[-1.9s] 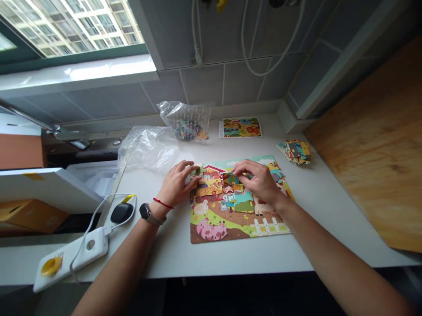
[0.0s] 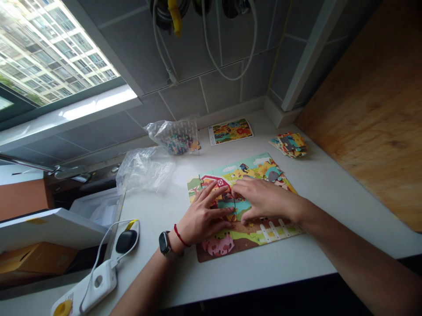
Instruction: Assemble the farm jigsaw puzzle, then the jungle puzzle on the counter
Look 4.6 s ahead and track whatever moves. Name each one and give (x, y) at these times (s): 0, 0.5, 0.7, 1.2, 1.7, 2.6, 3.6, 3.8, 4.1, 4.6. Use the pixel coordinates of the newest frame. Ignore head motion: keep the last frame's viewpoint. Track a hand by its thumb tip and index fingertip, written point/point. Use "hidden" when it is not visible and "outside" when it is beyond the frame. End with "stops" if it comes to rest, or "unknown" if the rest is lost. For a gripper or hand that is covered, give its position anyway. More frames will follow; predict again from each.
teal crocodile puzzle section: (237, 211) (236, 211) (234, 213) (228, 221) (226, 224) (232, 225) stops
orange and green animal puzzle section: (204, 193) (203, 193) (206, 194) (209, 195) (207, 195) (205, 200) stops
gray hippo puzzle section: hidden hidden hidden hidden hidden (288, 144) (270, 156) (243, 196) (222, 211) (219, 214)
left hand: (229, 224)/(233, 211) (221, 214)/(228, 202) (199, 193)/(207, 185) (205, 199)/(210, 193) (200, 196)/(210, 193) (196, 190)/(202, 189) (199, 193)/(205, 191) (206, 199)/(210, 194) (205, 200)/(212, 194) (215, 207)/(214, 189)
right hand: (240, 220)/(238, 202) (241, 220)/(237, 202) (241, 220)/(230, 202) (238, 226)/(228, 209) (237, 229)/(225, 213) (289, 149)/(298, 138) (272, 166)/(272, 150) (246, 204)/(235, 190) (227, 216)/(215, 204) (228, 217)/(213, 204)

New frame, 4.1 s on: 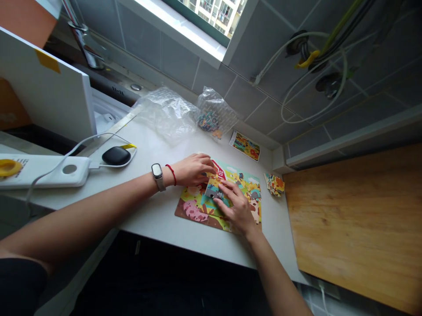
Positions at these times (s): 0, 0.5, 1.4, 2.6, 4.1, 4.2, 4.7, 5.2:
teal crocodile puzzle section: (211, 207) (211, 207) (211, 209) (208, 219) (198, 221) (196, 219) (191, 211) (188, 211)
gray hippo puzzle section: (216, 191) (214, 192) (212, 196) (211, 202) (200, 203) (197, 201) (194, 194) (192, 193)
left hand: (208, 176)/(216, 176) (209, 186)/(217, 174) (210, 190)/(216, 177) (206, 202)/(217, 176) (200, 170)/(205, 158) stops
right hand: (218, 198)/(215, 184) (218, 198)/(216, 183) (212, 216)/(210, 197) (208, 227)/(211, 205) (194, 229)/(194, 205) (191, 228)/(191, 204) (187, 218)/(188, 198) (185, 218)/(186, 197)

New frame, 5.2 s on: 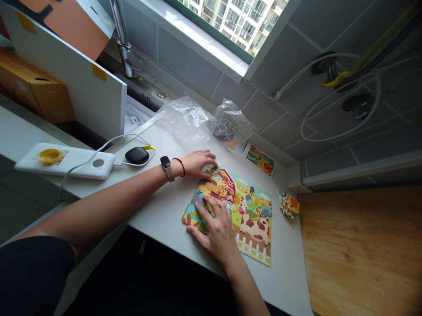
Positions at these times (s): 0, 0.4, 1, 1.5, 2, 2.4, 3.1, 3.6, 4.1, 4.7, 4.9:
left hand: (210, 179)/(216, 168) (214, 174)/(216, 168) (207, 160)/(217, 158) (208, 166)/(218, 160) (210, 168)/(218, 162) (210, 171)/(219, 163) (217, 159)/(220, 158) (222, 161)/(211, 172) (223, 167)/(213, 178) (220, 157)/(213, 172) (220, 157)/(213, 172)
right hand: (191, 225)/(195, 205) (191, 223)/(194, 202) (190, 223)/(194, 202) (191, 223)/(193, 202) (192, 223)/(195, 202) (192, 223)/(195, 203) (221, 218)/(216, 207) (234, 240)/(225, 238) (232, 234)/(225, 232) (238, 231)/(229, 232) (238, 231)/(230, 232)

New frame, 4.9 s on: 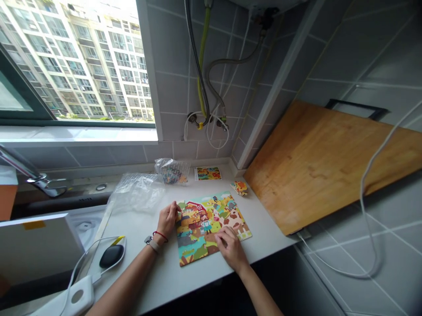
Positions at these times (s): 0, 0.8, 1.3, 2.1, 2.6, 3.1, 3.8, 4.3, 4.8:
yellow-green jungle puzzle section: hidden hidden hidden (219, 198) (216, 202) (214, 213) stops
orange lion puzzle section: hidden hidden hidden hidden hidden hidden (233, 187) (238, 189) (230, 209)
right hand: (218, 235)/(215, 240) (219, 239)/(215, 243) (217, 239)/(214, 243) (229, 211)/(214, 200) (226, 210)/(211, 203) (217, 220)/(210, 208) (237, 189)/(235, 180) (246, 193)/(239, 183) (242, 213)/(232, 203)

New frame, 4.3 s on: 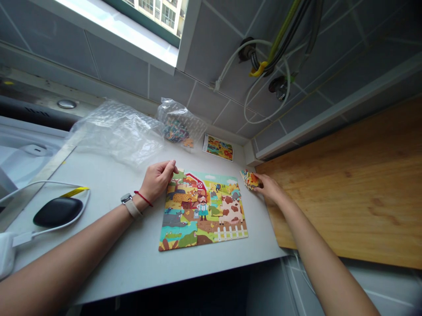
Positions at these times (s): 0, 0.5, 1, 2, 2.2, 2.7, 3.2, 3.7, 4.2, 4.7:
orange lion puzzle section: (252, 181) (242, 204) (234, 214) (235, 217) stops
small gray and yellow puzzle piece: hidden hidden hidden (248, 178) (248, 178) (235, 195) (235, 195) (236, 193) (234, 189) (234, 188)
right hand: (255, 188)/(251, 174) (247, 210)/(240, 194) (244, 219)/(238, 206) (249, 184)/(247, 172) (250, 184)/(248, 172) (236, 211)/(230, 198) (233, 209)/(231, 200) (238, 198)/(232, 193) (237, 193)/(232, 183) (235, 192)/(233, 183)

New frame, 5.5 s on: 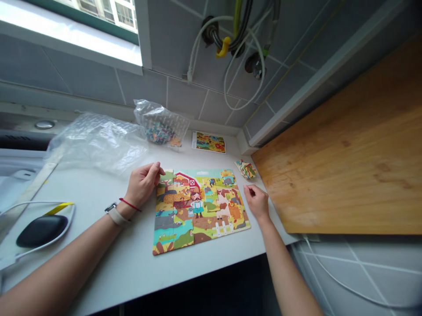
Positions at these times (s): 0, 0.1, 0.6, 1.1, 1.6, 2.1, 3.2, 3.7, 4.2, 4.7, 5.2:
small gray and yellow puzzle piece: (228, 181) (228, 181) (227, 177) (225, 173) (184, 198) (182, 203) (177, 205) (179, 204) stops
left hand: (160, 164)/(163, 176) (156, 161)/(160, 173) (155, 158)/(157, 170) (160, 159)/(160, 173) (165, 161)/(161, 173) (159, 166)/(161, 179) (172, 245)/(180, 221) (170, 241)/(180, 231) (191, 200)/(190, 202) (144, 172)/(163, 184) (135, 167)/(159, 184)
right hand: (246, 187)/(244, 194) (245, 187)/(245, 194) (227, 181)/(222, 171) (228, 173)/(224, 169) (188, 199)/(189, 199) (182, 206)/(184, 208) (179, 212)/(179, 209) (181, 211)/(178, 208) (183, 209)/(181, 207) (188, 203)/(182, 203) (255, 166)/(256, 159)

